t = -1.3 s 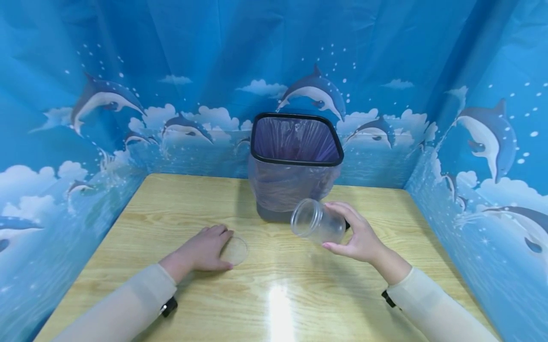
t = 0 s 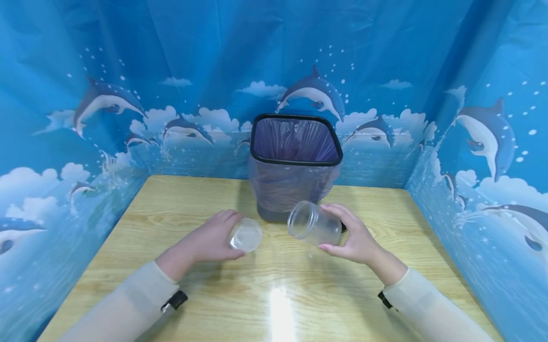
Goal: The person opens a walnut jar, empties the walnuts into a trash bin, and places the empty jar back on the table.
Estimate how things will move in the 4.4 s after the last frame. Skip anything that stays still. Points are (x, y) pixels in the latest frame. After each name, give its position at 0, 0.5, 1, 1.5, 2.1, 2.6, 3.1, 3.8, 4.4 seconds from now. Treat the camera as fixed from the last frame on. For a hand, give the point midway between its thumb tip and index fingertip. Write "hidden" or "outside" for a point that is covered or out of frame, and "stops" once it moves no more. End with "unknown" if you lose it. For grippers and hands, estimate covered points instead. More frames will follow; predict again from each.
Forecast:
clear plastic jar: (315, 224) (310, 226) (306, 229) (304, 230) (303, 231) stops
clear round jar lid: (246, 235) (253, 233) (259, 231) (261, 229) (263, 225) (268, 222) (275, 222) (281, 224) (280, 226)
left hand: (244, 235) (253, 231) (258, 228) (260, 225) (265, 222) (272, 220) (279, 220) (284, 222) (285, 223)
right hand: (320, 227) (314, 229) (310, 231) (308, 232) (307, 233) (305, 233) (304, 232) stops

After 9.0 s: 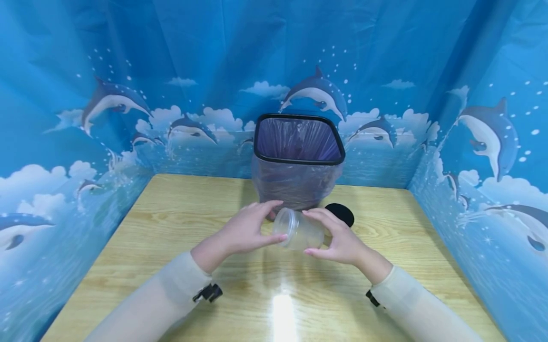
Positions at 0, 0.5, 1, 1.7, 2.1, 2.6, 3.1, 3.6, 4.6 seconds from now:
left hand: (284, 219) (287, 224) (286, 226) (285, 221) (286, 224) (286, 225) (286, 229) (286, 230) (287, 221)

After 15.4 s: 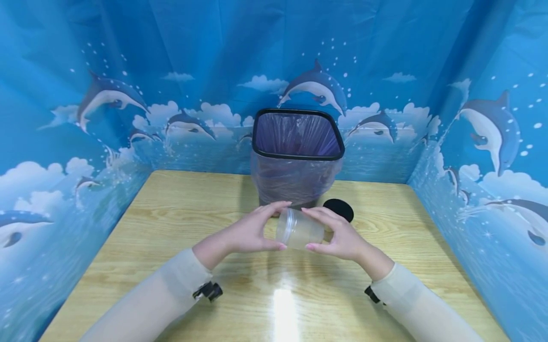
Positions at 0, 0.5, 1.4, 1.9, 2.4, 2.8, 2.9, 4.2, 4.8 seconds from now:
clear plastic jar: (303, 228) (303, 228) (303, 228) (303, 229) (301, 229) (299, 230) (299, 229) (279, 225) (268, 221)
clear round jar lid: (286, 226) (286, 226) (286, 226) (286, 227) (284, 227) (282, 228) (282, 227) (263, 222) (252, 219)
left hand: (289, 223) (286, 219) (289, 223) (289, 223) (288, 224) (287, 225) (286, 225) (266, 219) (257, 217)

